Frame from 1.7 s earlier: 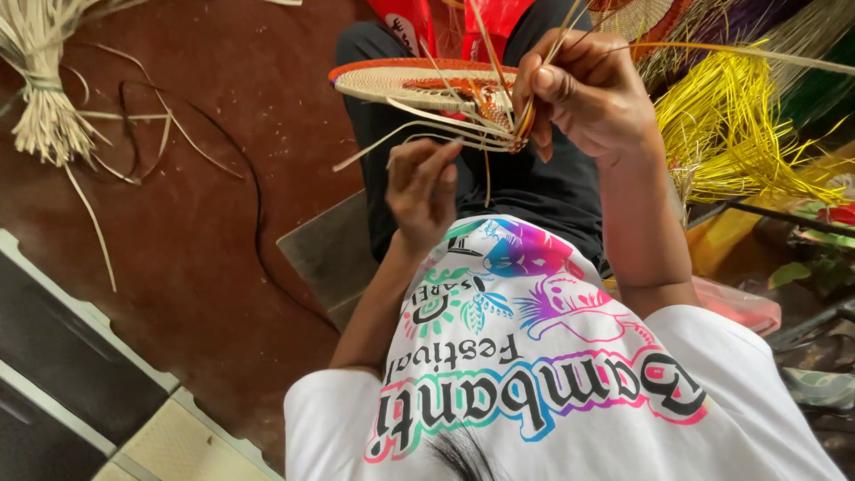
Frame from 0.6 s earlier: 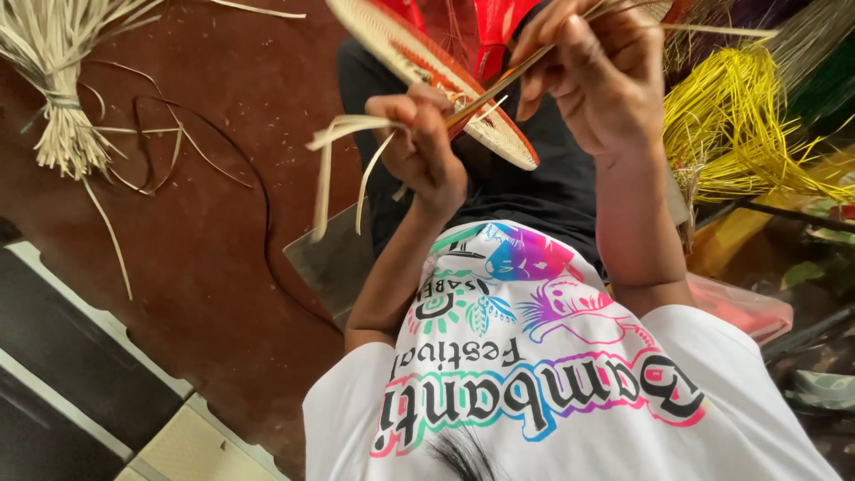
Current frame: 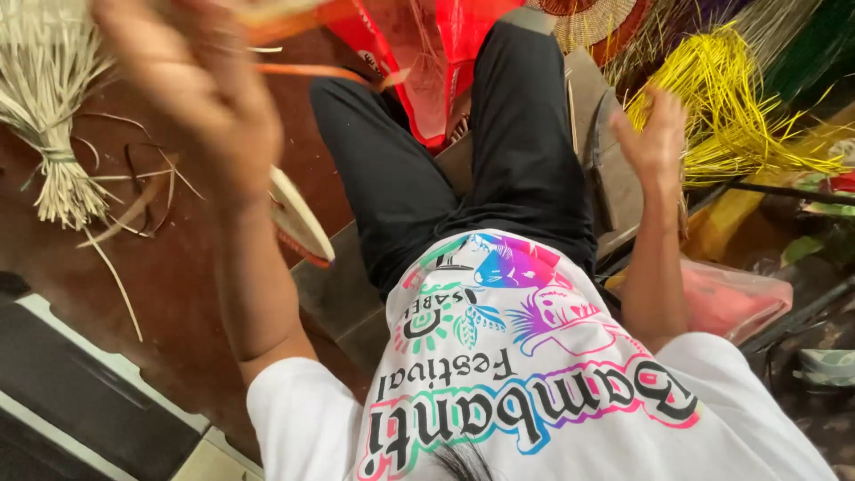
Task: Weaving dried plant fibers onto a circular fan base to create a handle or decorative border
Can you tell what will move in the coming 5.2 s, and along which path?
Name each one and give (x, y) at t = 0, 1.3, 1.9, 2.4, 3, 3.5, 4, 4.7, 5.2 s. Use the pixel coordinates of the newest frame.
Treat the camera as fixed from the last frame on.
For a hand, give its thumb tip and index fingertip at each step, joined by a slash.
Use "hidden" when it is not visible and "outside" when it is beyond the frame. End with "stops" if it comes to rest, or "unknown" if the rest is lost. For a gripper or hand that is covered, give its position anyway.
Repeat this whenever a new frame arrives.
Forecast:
round woven fan with orange trim: (291, 211) (337, 186) (344, 213) (333, 177) (307, 199) (311, 165) (317, 105) (306, 159) (314, 129)
curved knife with wooden handle: (596, 174) (438, 92) (439, 135) (407, 188) (418, 120) (428, 58) (455, 78) (453, 122) (453, 172)
left hand: (209, 4)/outside (374, 92)/(362, 95) (305, 58)/(336, 80) (338, 58)/(354, 75) (295, 96)/(316, 114) (399, 99)/(401, 119) (374, 111)/(382, 132) (352, 106)/(338, 135) (391, 113)/(377, 133)
right hand: (616, 116)/(646, 90) (438, 109)/(444, 114) (443, 115)/(457, 159) (413, 245)/(420, 263) outside (407, 84)/(413, 72) (446, 82)/(474, 113) (445, 109)/(471, 131) (468, 132)/(487, 149)

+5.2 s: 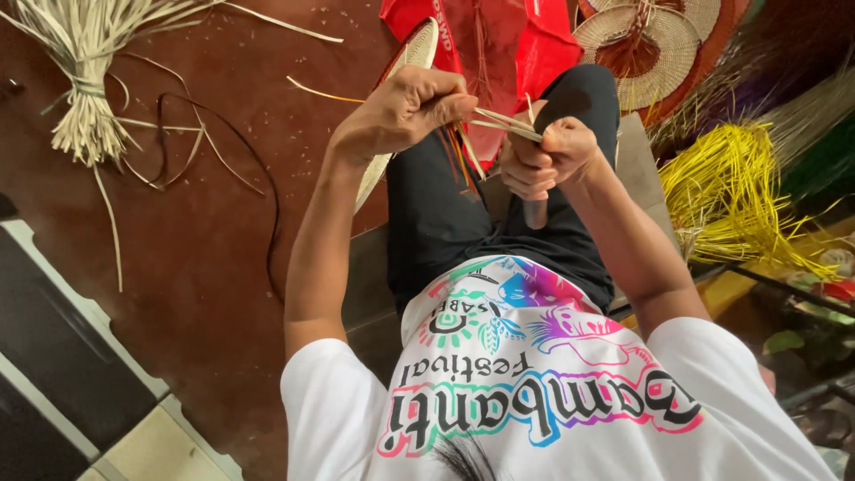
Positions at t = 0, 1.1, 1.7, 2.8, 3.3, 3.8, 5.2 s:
round woven fan with orange trim: (398, 107) (379, 136) (515, 180) (602, 152) (630, 146) (628, 147) (652, 145)
curved knife with wooden handle: (532, 167) (594, 30) (678, 141) (605, 239) (706, 179) (729, 164) (749, 133)
left hand: (473, 109)/(452, 125) (304, 4)/(345, 31) outside (627, 71)/(636, 57) (658, 100)/(674, 69) (659, 120)/(682, 82) (680, 147)/(679, 144)
right hand: (546, 139)/(552, 161) (573, 12)/(569, 16) (634, 160)/(638, 141) (581, 228)/(585, 224) (725, 181)/(675, 183) (685, 152)/(702, 157) (710, 127)/(749, 124)

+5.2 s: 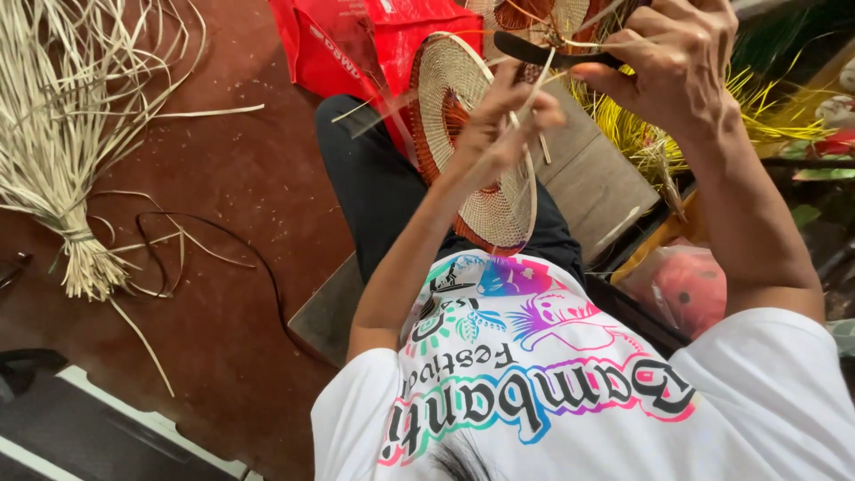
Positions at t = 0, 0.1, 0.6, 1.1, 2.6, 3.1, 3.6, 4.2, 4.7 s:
round woven fan with orange trim: (473, 144) (471, 143) (470, 135) (470, 135) (470, 135) (470, 135) (470, 135) (470, 135) (501, 131)
curved knife with wooden handle: (608, 60) (611, 62) (663, 75) (657, 62) (665, 112) (679, 133) (682, 149) (685, 128) (682, 104)
left hand: (540, 108)/(541, 103) (542, 128)/(543, 126) (414, 83)/(419, 84) (536, 109)/(524, 105) unknown
right hand: (565, 73)/(609, 48) (569, 72)/(619, 57) (604, 87)/(644, 76) (591, 72)/(636, 57) (635, 108)/(654, 119) (652, 131)/(663, 138) (651, 143)/(665, 151) (659, 119)/(667, 130) (628, 97)/(661, 98)

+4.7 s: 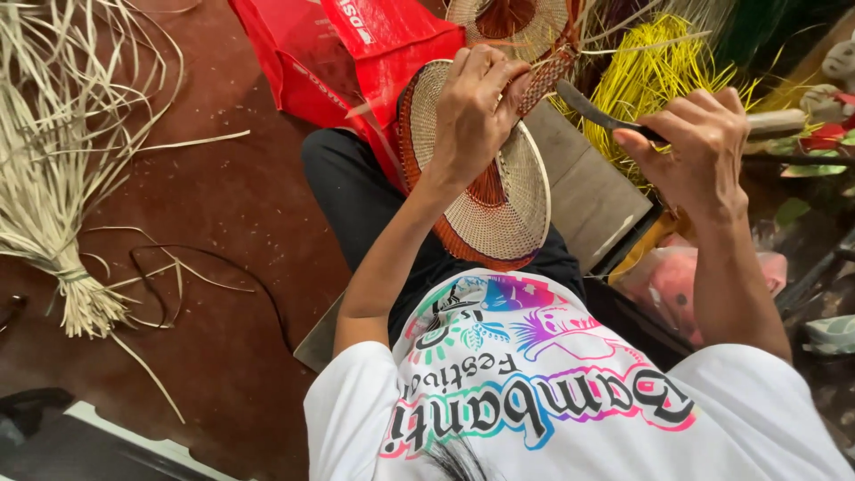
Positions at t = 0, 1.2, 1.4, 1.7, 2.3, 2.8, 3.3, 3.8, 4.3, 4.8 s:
round woven fan with orange trim: (481, 171) (475, 165) (484, 174) (484, 174) (484, 174) (484, 174) (470, 175) (465, 166) (462, 165) (451, 168)
curved knife with wooden handle: (661, 134) (661, 113) (657, 105) (669, 177) (580, 219) hidden hidden hidden (546, 181) (546, 181)
left hand: (531, 74)/(526, 65) (586, 107)/(587, 102) (615, 162)/(615, 155) (296, 69)/(313, 58) (340, 95)/(337, 81) (458, 127)/(453, 102) (574, 33)/(534, 4) (542, 41)/(551, 9) (545, 28)/(551, 12) (501, 41)/(518, 24)
right hand: (607, 127)/(640, 127) (602, 96)/(645, 110) (602, 94)/(645, 114) (639, 195)/(643, 175) (571, 221)/(582, 198) (510, 177)/(520, 153) (505, 158)/(511, 156) (520, 153)/(524, 149) (559, 87)/(595, 32) (541, 73)/(548, 70)

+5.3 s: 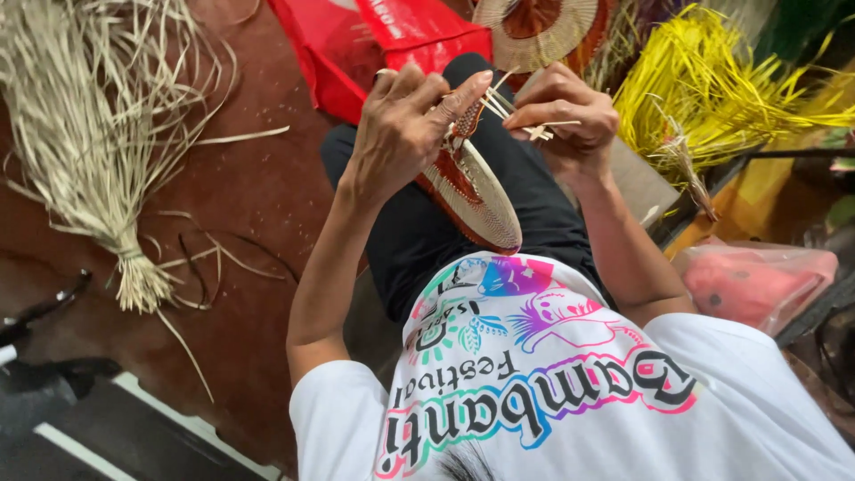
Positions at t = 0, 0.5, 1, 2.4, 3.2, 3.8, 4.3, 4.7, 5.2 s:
round woven fan with orange trim: (462, 176) (412, 183) (415, 226) (418, 244) stops
left hand: (460, 105)/(483, 70) (368, 119)/(369, 91) (252, 173)/(250, 148) (303, 201)/(281, 194) (266, 194)/(259, 186) (272, 198)/(259, 191) (262, 204)/(260, 212) (241, 208)/(255, 232) (225, 203)/(253, 220)
right hand: (503, 135)/(507, 125) (426, 162)/(403, 97) (357, 216)/(358, 213) (281, 233)/(282, 223) (326, 176)/(302, 172) (329, 191)/(298, 185) (314, 193)/(285, 186) (306, 190)/(288, 186) (302, 190)/(283, 187)

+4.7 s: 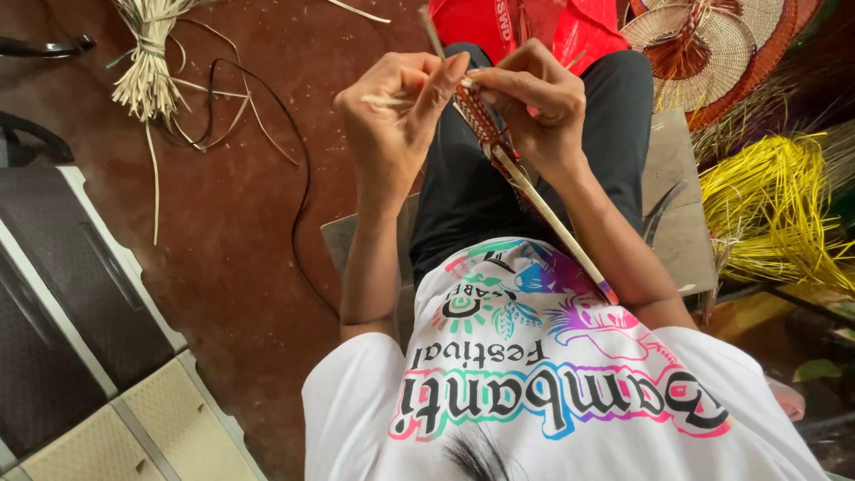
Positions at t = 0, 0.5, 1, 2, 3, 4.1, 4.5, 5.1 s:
left hand: (464, 69)/(438, 105) (448, 53)/(437, 91) (474, 130)/(466, 131) (453, 89)/(443, 88) (429, 63)/(425, 58) (436, 69)/(432, 64) (457, 77)/(447, 67) (459, 73)/(451, 59)

